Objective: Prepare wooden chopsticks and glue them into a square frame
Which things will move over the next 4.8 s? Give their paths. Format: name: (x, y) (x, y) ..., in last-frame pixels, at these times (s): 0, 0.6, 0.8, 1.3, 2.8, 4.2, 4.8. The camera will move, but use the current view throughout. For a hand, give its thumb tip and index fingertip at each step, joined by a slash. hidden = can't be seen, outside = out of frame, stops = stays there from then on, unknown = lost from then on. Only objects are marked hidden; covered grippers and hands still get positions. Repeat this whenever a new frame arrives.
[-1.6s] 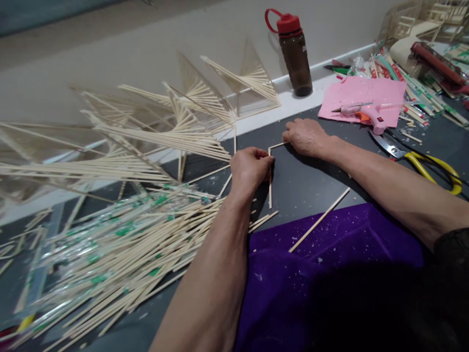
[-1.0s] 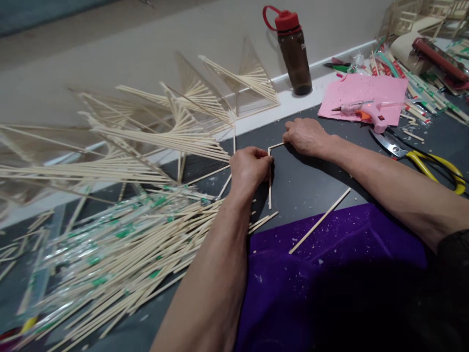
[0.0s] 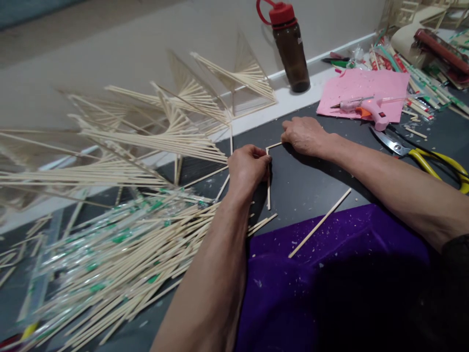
short wooden chopstick: (283, 143) (283, 143) (283, 143) (282, 143) (287, 139) (289, 139) (292, 137)
left hand: (268, 159)/(267, 157) (270, 158)/(263, 147) (270, 158)/(267, 149) stops
right hand: (290, 137)/(288, 143) (291, 136)/(288, 143) (290, 137)/(288, 143) (290, 138)/(288, 144) (329, 125)/(327, 130) stops

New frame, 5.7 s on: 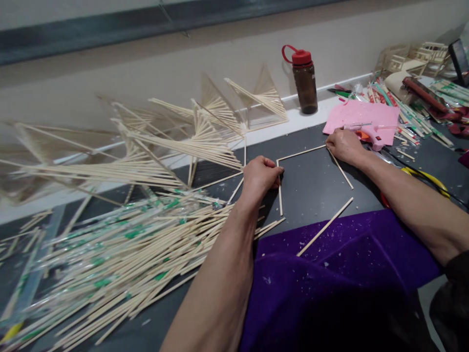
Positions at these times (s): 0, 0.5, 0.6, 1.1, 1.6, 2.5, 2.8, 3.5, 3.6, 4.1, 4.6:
short wooden chopstick: (279, 188) (270, 190) (270, 187) (283, 179) (284, 182) (292, 177) (289, 175) (289, 175) (289, 175) (289, 175) (285, 174)
short wooden chopstick: (340, 168) (339, 168) (340, 167) (346, 176) stops
pink hot glue gun: (366, 131) (366, 131) (366, 131) (366, 131) (363, 130) (357, 100) (342, 111) (342, 112) (342, 112) (342, 112) (348, 111)
left hand: (282, 170)/(278, 167) (274, 172)/(273, 175) (274, 170)/(273, 171) (288, 158)/(285, 157) (290, 159)/(287, 159) (299, 157)/(296, 157) (294, 154)/(292, 153) (294, 155)/(292, 154) (294, 155)/(293, 154) (293, 155)/(292, 154) (286, 149)/(285, 147)
right hand: (332, 144)/(330, 149) (331, 144)/(329, 147) (332, 144)/(329, 147) (365, 103)/(358, 105) (370, 138)/(378, 141) (355, 114)/(348, 116) (342, 113)/(343, 133) (339, 118)/(347, 139) (340, 117)/(348, 139) (338, 119)/(347, 139) (344, 115)/(347, 137)

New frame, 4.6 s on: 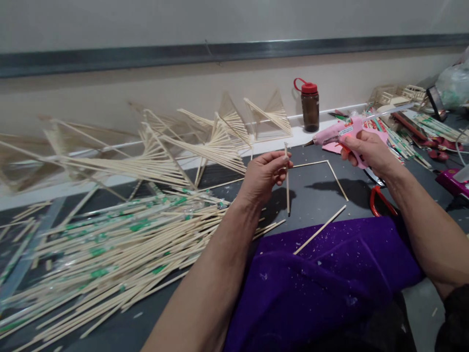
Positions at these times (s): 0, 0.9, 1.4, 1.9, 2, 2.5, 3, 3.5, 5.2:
short wooden chopstick: (287, 180) (271, 194) (276, 197) stops
short wooden chopstick: (309, 164) (309, 164) (302, 166) (298, 166) stops
pink hot glue gun: (342, 133) (370, 150) stops
left hand: (290, 159)/(289, 158) (276, 175)/(273, 174) (281, 181)/(280, 178) stops
right hand: (339, 136)/(341, 153) (375, 146)/(384, 152) (308, 165)/(306, 166) (303, 165)/(299, 167) stops

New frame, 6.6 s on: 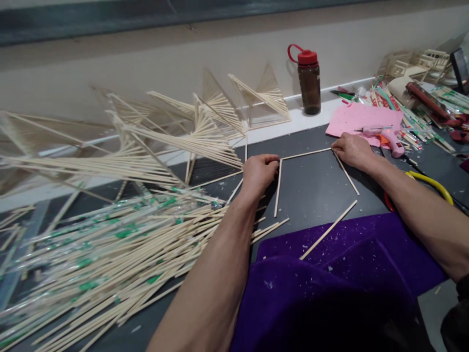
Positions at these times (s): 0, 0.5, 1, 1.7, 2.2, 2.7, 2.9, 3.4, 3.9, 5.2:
short wooden chopstick: (329, 230) (329, 230) (329, 230) (329, 230) (329, 230) (329, 230) (329, 230) (329, 230) (329, 230) (318, 221)
pile of wooden chopsticks: (136, 254) (136, 254) (136, 254) (136, 254) (136, 254) (136, 254) (136, 261) (132, 260) (118, 264) (132, 261)
left hand: (276, 164)/(279, 159) (273, 164)/(275, 159) (277, 165)/(281, 162) (269, 160)/(271, 160) (245, 198)/(238, 218) (245, 237)/(257, 223) (263, 237)/(270, 224) (234, 234)/(240, 228) (243, 224)/(250, 213) (284, 202)/(280, 207)
right hand: (336, 148)/(334, 151) (336, 149)/(334, 149) (337, 149)/(333, 150) (336, 148)/(333, 146) (339, 148)/(337, 146) (339, 150)/(338, 147) (339, 150)/(338, 148) (340, 150)/(336, 148) (340, 150)/(337, 148) (349, 208)/(346, 210)

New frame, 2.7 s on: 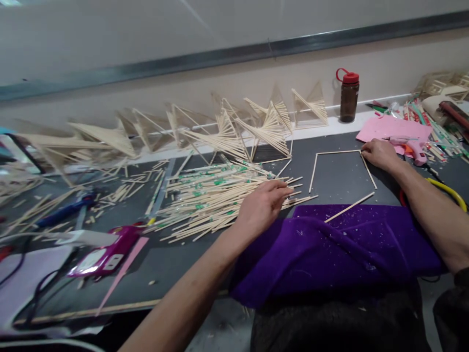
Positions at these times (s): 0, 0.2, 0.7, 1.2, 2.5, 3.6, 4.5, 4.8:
short wooden chopstick: (350, 207) (350, 207) (350, 207) (350, 207) (337, 199) (341, 183) (314, 177) (310, 175)
left hand: (287, 197)/(294, 192) (296, 202)/(301, 197) (277, 197)/(280, 196) (283, 192)/(288, 187) (313, 183)/(309, 187) unknown
right hand: (363, 152)/(362, 151) (363, 152)/(362, 151) (363, 152)/(361, 151) (364, 152)/(362, 151) (364, 196)/(361, 199) (367, 184)/(364, 186) (351, 190)/(347, 192) (342, 193)/(341, 196)

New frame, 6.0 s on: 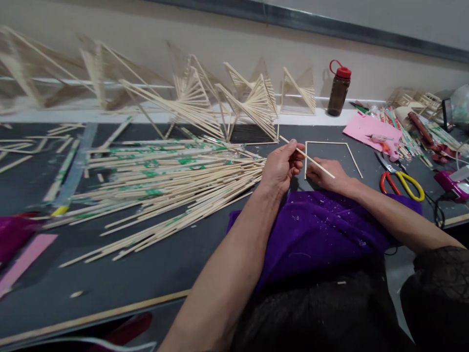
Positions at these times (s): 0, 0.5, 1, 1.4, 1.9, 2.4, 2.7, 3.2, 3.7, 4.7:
short wooden chopstick: (308, 157) (306, 156) (307, 159) (310, 160) (311, 158) (321, 152) (323, 161) (317, 158) (321, 162) (315, 154)
purple cloth: (324, 230) (324, 230) (324, 230) (318, 231) (321, 231) (322, 233) (323, 232) (325, 231) (324, 229) (344, 223)
left hand: (297, 138)/(303, 149) (295, 137)/(302, 147) (300, 140)/(303, 151) (302, 141)/(306, 152) (303, 142)/(307, 151) (314, 133)/(318, 145) (315, 141)/(319, 152) (309, 141)/(313, 151) (313, 143)/(317, 153) (304, 145)/(318, 148)
right hand: (310, 173)/(309, 175) (343, 190)/(340, 195) (326, 186)/(318, 188) (337, 192)/(334, 193) (342, 180)/(338, 183) (312, 212)/(307, 202) (314, 201)/(312, 197) (332, 202)/(330, 206) (335, 203)/(332, 205) (348, 183)/(341, 184)

